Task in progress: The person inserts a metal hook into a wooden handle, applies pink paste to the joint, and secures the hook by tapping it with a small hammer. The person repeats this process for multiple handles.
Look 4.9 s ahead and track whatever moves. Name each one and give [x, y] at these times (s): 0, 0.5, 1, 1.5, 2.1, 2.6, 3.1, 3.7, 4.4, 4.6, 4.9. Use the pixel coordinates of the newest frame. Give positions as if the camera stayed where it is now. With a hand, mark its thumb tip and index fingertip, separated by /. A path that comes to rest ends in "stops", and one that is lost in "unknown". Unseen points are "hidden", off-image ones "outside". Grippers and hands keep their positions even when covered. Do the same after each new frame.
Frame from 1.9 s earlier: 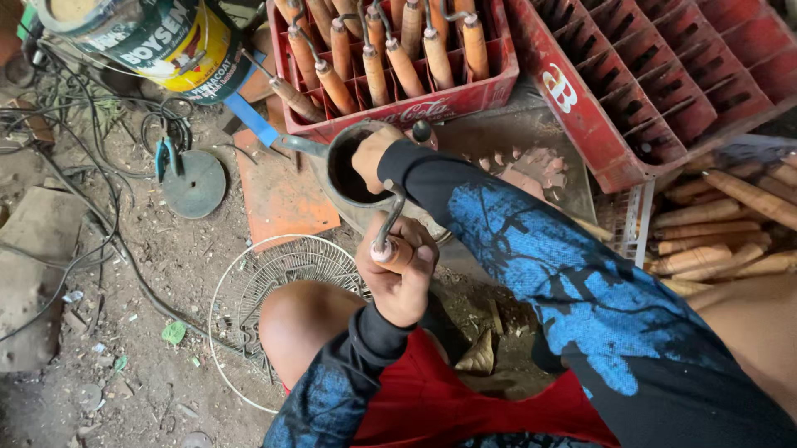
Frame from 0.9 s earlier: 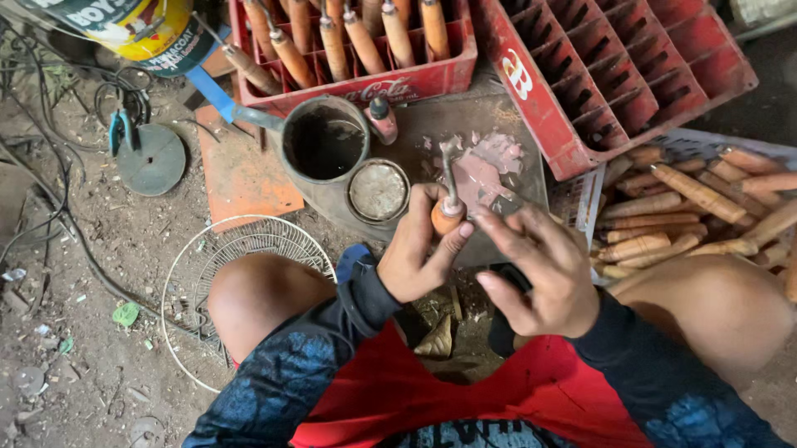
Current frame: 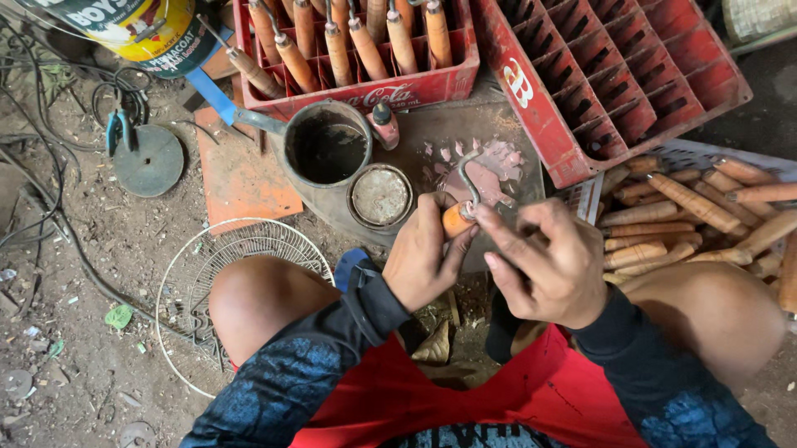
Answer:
wooden handle with metal hook fitted: [457, 219] [456, 218] [460, 219] [459, 219] [463, 230] stops
left hand: [471, 233]/[449, 207] [466, 232]/[447, 203] [467, 232]/[446, 199] [469, 230]/[446, 200] [487, 243]/[466, 216] [475, 255]/[475, 223] [470, 262]/[472, 240] [477, 261]/[474, 237] [477, 250]/[472, 227] stops
right hand: [489, 251]/[477, 206] [483, 252]/[472, 209] [492, 251]/[483, 206] [495, 254]/[487, 205] [497, 259]/[484, 210] [507, 265]/[494, 212] [499, 271]/[483, 228] [502, 272]/[496, 214] [502, 274]/[501, 215] [501, 273]/[500, 219] [494, 277]/[490, 220]

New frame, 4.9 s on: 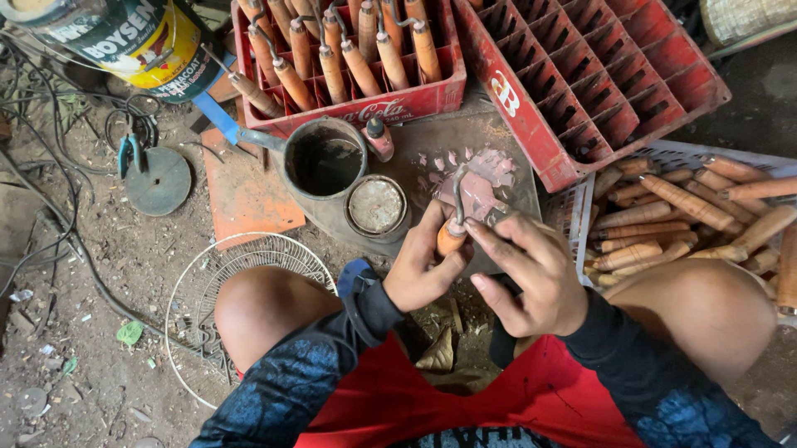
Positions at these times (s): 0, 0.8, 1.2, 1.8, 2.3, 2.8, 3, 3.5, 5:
wooden handle with metal hook fitted: [450, 238] [457, 232] [474, 226] [498, 220] [504, 212] [488, 222] [478, 214] [477, 215] [476, 220]
left hand: [466, 251]/[461, 229] [466, 249]/[463, 222] [478, 254]/[479, 221] [475, 301]/[473, 310] [485, 266]/[465, 249] [497, 253]/[491, 207] [491, 241]/[466, 218] [489, 241]/[470, 217] [490, 252]/[462, 240]
right hand: [479, 276]/[472, 221] [482, 263]/[479, 214] [462, 240]/[477, 213] [507, 203]/[544, 207] [503, 211]/[534, 204] [505, 215]/[506, 178] [501, 218]/[505, 177] [495, 214]/[500, 168] [504, 210]/[503, 175]

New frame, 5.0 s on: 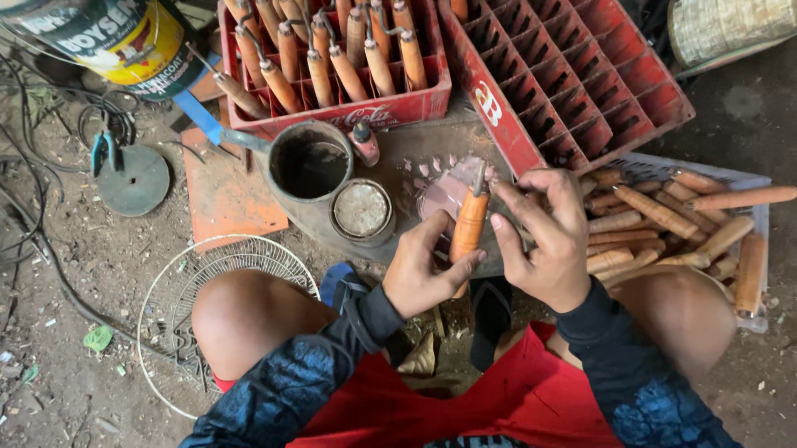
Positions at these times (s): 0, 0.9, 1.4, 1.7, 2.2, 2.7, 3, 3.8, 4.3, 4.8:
wooden handle with metal hook fitted: [468, 228] [471, 236] [455, 238] [457, 246] [452, 253] [448, 251] [447, 250] [462, 229] [507, 3] [488, 27]
left hand: [481, 259]/[454, 246] [483, 265]/[463, 249] [463, 263]/[472, 246] [467, 271]/[471, 262] [460, 280]/[462, 276] [454, 279]/[458, 278] [450, 278]/[456, 275] [472, 248]/[462, 210] [467, 297]/[469, 242] [464, 296]/[473, 243]
right hand: [497, 219]/[498, 184] [508, 218]/[498, 187] [506, 237]/[495, 202] [503, 240]/[482, 212] [507, 247]/[480, 217] [504, 244]/[479, 211] [496, 250]/[468, 216] [469, 235]/[525, 152] [519, 4]/outside [500, 41]/outside

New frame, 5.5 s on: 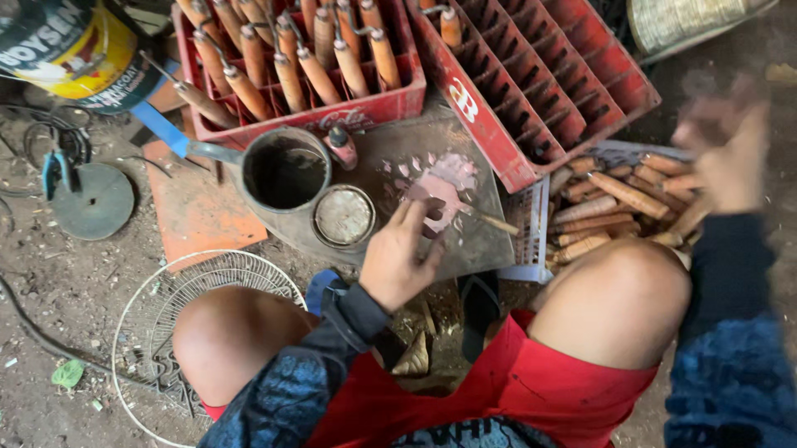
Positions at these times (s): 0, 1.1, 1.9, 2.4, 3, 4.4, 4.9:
wooden handle with hollow ferrule: hidden [569, 216] [423, 249] [422, 253] [422, 248] [423, 245] [426, 239]
left hand: [439, 243]/[431, 207] [419, 233]/[424, 191] [420, 271]/[420, 244] [422, 271]/[420, 240] [421, 273]/[415, 237] [397, 269]/[395, 224] [409, 278]/[405, 229]
right hand: [685, 146]/[736, 104] [578, 235]/[570, 181] [417, 268]/[427, 212] [412, 265]/[426, 210] [411, 267]/[424, 214] [411, 260]/[428, 205] [412, 250]/[426, 195]

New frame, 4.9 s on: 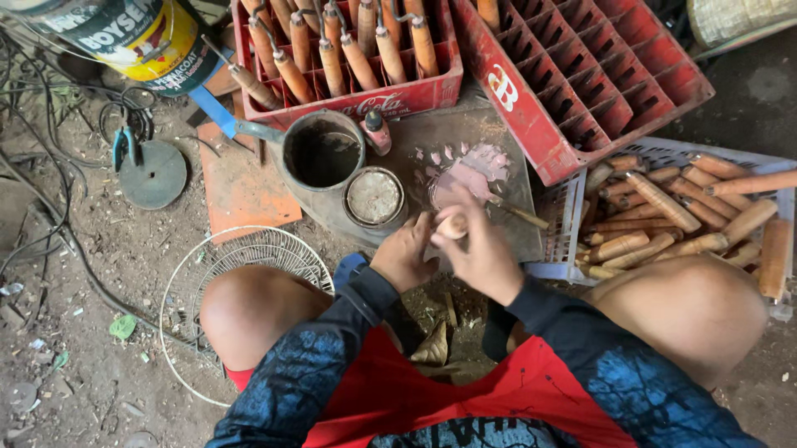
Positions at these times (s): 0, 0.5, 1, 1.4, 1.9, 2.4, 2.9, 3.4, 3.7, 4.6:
wooden handle with hollow ferrule: [452, 227] [490, 192] [473, 211] [466, 213] [468, 214] [469, 209] [467, 210] [475, 202] [508, 177] [382, 178]
bent metal hook: hidden hidden hidden hidden hidden hidden hidden [187, 213] [441, 173] [515, 130]
left hand: [433, 265]/[433, 217] [465, 220]/[453, 193] [472, 233]/[458, 210] [454, 241]/[446, 205] [208, 279]/[207, 279] [234, 318]/[227, 320] [242, 320]/[229, 321] [162, 247]/[141, 260] [426, 197]/[423, 197] [412, 191]/[411, 181]
right hand: [437, 235]/[455, 181] [538, 169]/[522, 164] [482, 216]/[480, 163] [456, 229]/[451, 191] [450, 226]/[452, 193] [451, 225]/[455, 196] [450, 226]/[455, 199] [461, 221]/[455, 178] [500, 183]/[488, 136] [513, 172]/[495, 162]

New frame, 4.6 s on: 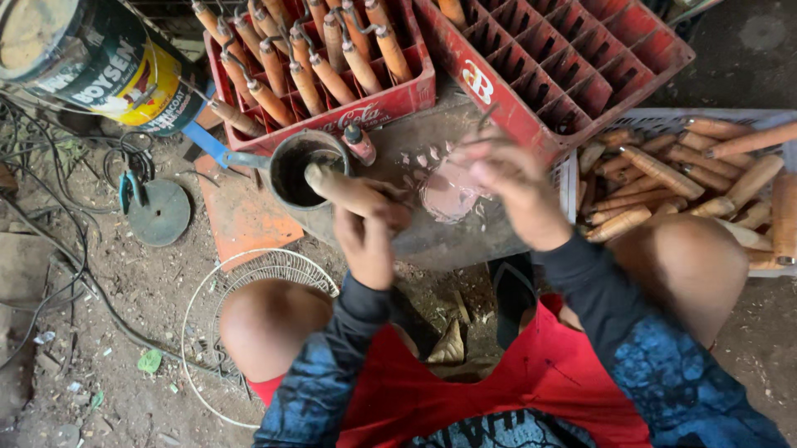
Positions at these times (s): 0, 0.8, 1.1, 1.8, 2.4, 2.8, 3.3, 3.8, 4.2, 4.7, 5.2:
wooden handle with hollow ferrule: [355, 195] [365, 185] [360, 196] [341, 193] [348, 190] [351, 191] [358, 189] [363, 188] [368, 188] stops
bent metal hook: [477, 131] [405, 186] [437, 202] [465, 183] [460, 185] [458, 185] [453, 190] [448, 193] [447, 197] stops
left hand: [386, 204]/[384, 194] [418, 196]/[400, 206] [412, 190]/[393, 202] [384, 183]/[371, 198] [391, 184]/[376, 198] [394, 185]/[379, 200] [400, 187]/[389, 203] [403, 189]/[390, 201] [408, 191]/[402, 186] stops
right hand: [481, 173]/[464, 165] [424, 237]/[447, 232] [440, 204]/[443, 206] [475, 188]/[482, 190] [475, 197]/[482, 199] [469, 197]/[480, 198] [471, 203]/[476, 204] [469, 210]/[471, 204] [472, 208]/[475, 205] [466, 211]/[472, 208] [465, 213]/[469, 215]

